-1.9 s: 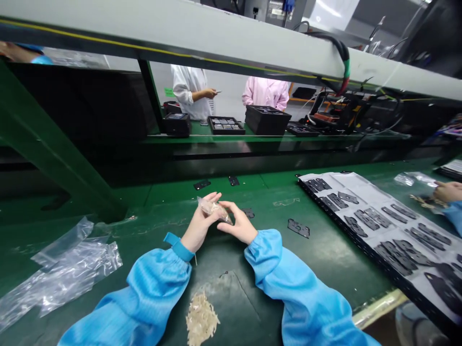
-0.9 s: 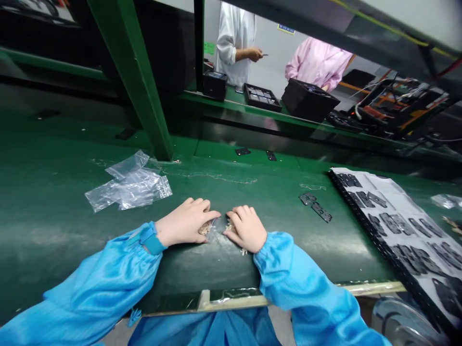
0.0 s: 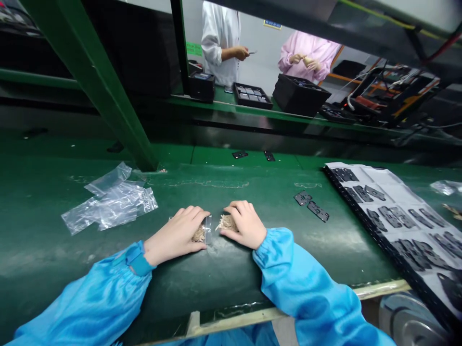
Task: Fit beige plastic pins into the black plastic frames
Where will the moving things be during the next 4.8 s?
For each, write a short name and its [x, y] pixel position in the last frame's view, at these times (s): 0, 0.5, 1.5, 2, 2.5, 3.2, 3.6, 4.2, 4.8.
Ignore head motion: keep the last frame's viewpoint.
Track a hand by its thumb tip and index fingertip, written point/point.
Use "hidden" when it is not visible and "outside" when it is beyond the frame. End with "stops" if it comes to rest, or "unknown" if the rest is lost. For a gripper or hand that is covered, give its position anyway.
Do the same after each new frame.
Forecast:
small clear zip bag of beige pins: [202, 231] [214, 227] [217, 201] stops
left hand: [207, 244]/[213, 216] [213, 238]/[221, 218] [229, 209]/[228, 187] [228, 207]/[228, 189] [226, 208]/[225, 180] [225, 201]/[225, 181] [224, 201]/[224, 181] [223, 202]/[221, 177] [224, 208]/[220, 175]
right hand: [221, 235]/[226, 210] [229, 231]/[229, 219] [224, 195]/[219, 199] [221, 196]/[217, 201] [219, 198]/[219, 201] [215, 186]/[210, 191] [221, 190]/[209, 196] [222, 192]/[214, 192] [232, 201]/[217, 198]

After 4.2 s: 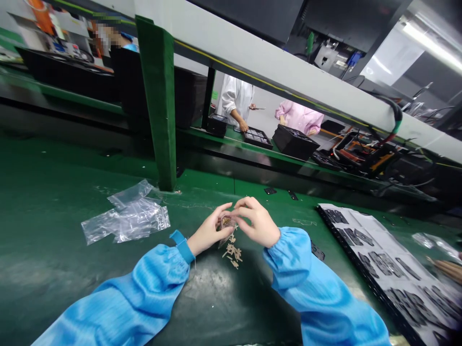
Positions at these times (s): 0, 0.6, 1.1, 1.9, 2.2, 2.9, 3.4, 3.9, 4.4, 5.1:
small clear zip bag of beige pins: [225, 225] [227, 227] [226, 228] [213, 223] [209, 234] [211, 241] [211, 246] [225, 245] [230, 243] [225, 226]
pile of beige plastic pins: [233, 253] [233, 253] [233, 253] [231, 250] [225, 254] [234, 250] [226, 248] [239, 247] [234, 243] [238, 246]
left hand: [234, 228]/[233, 205] [233, 235]/[231, 203] [232, 231]/[235, 209] [215, 226]/[224, 215] [212, 241]/[219, 228] [213, 259]/[222, 230] [213, 264]/[219, 235] [230, 263]/[234, 234] [236, 260]/[236, 241] [233, 229]/[234, 210]
right hand: [235, 219]/[227, 218] [240, 229]/[226, 224] [233, 218]/[231, 220] [234, 240]/[224, 233] [228, 255]/[217, 248] [229, 263]/[234, 239] [221, 252]/[225, 244] [235, 256]/[237, 240] [234, 240]/[232, 243] [232, 217]/[225, 225]

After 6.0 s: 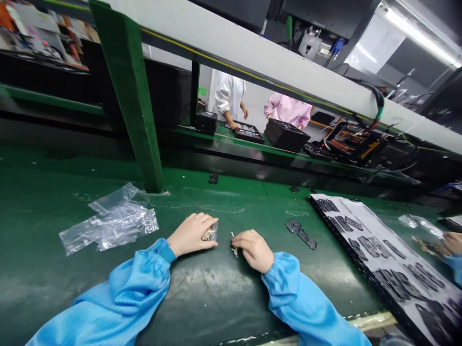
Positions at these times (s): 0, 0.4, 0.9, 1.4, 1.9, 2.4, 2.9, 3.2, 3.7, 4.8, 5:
small clear zip bag of beige pins: [209, 234] [209, 238] [218, 241] [218, 243] [219, 227] [217, 226] [216, 240] [218, 243] [219, 244] [220, 233] [224, 234]
pile of beige plastic pins: [235, 248] [237, 248] [232, 247] [227, 243] hidden hidden hidden hidden hidden hidden hidden
left hand: [217, 244]/[219, 221] [211, 254]/[219, 228] [220, 258]/[227, 232] [220, 257]/[227, 232] [223, 235]/[225, 219] [218, 228]/[224, 211] [219, 251]/[228, 230] [220, 255]/[228, 232] [222, 255]/[230, 232] [226, 246]/[232, 225] [226, 243]/[232, 226]
right hand: [240, 245]/[228, 242] [248, 249]/[240, 246] [233, 247]/[233, 242] [228, 245]/[228, 245] [220, 222]/[220, 223] [221, 210]/[217, 214] [241, 252]/[233, 248] [259, 250]/[255, 246] [233, 268]/[232, 245] [230, 231]/[228, 234] [226, 228]/[222, 233]

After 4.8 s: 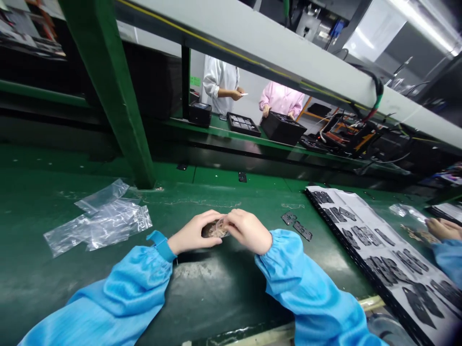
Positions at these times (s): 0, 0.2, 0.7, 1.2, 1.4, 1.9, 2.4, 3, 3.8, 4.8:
small clear zip bag of beige pins: [216, 229] [220, 230] [219, 228] [218, 228] [218, 228] [217, 229] [212, 226] [212, 229] [211, 236] [233, 209]
left hand: [222, 241]/[228, 220] [223, 239]/[228, 221] [222, 235]/[229, 221] [222, 234]/[230, 218] [221, 235]/[229, 219] [221, 235]/[229, 219] [214, 219]/[224, 215] [216, 214]/[220, 217] [216, 216]/[215, 218] [204, 202]/[207, 202]
right hand: [226, 226]/[225, 229] [222, 224]/[218, 228] [222, 220]/[218, 225] [223, 217]/[219, 222] [224, 217]/[217, 222] [224, 219]/[217, 223] [224, 222]/[223, 222] [221, 216]/[225, 220] [219, 220]/[220, 223] [238, 205]/[240, 210]

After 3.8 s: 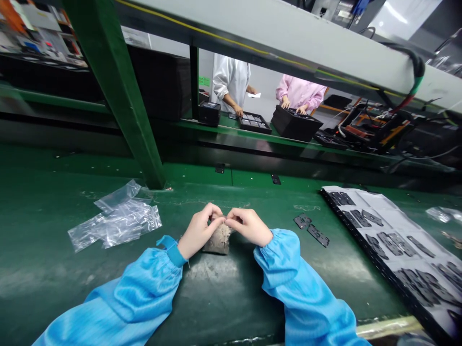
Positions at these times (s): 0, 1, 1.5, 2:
small clear zip bag of beige pins: [218, 238] [241, 211] [228, 221] hidden
left hand: [223, 218]/[222, 220] [210, 203]/[214, 203] [234, 234]/[236, 220] [222, 218]/[222, 216]
right hand: [226, 222]/[227, 226] [245, 208]/[248, 213] [241, 207]/[240, 212] unknown

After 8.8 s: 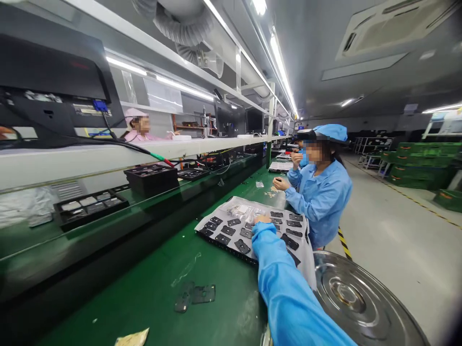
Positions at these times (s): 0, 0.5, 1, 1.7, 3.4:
larger clear plastic bag: [243, 210] [244, 210] [223, 217] [167, 294] [178, 314]

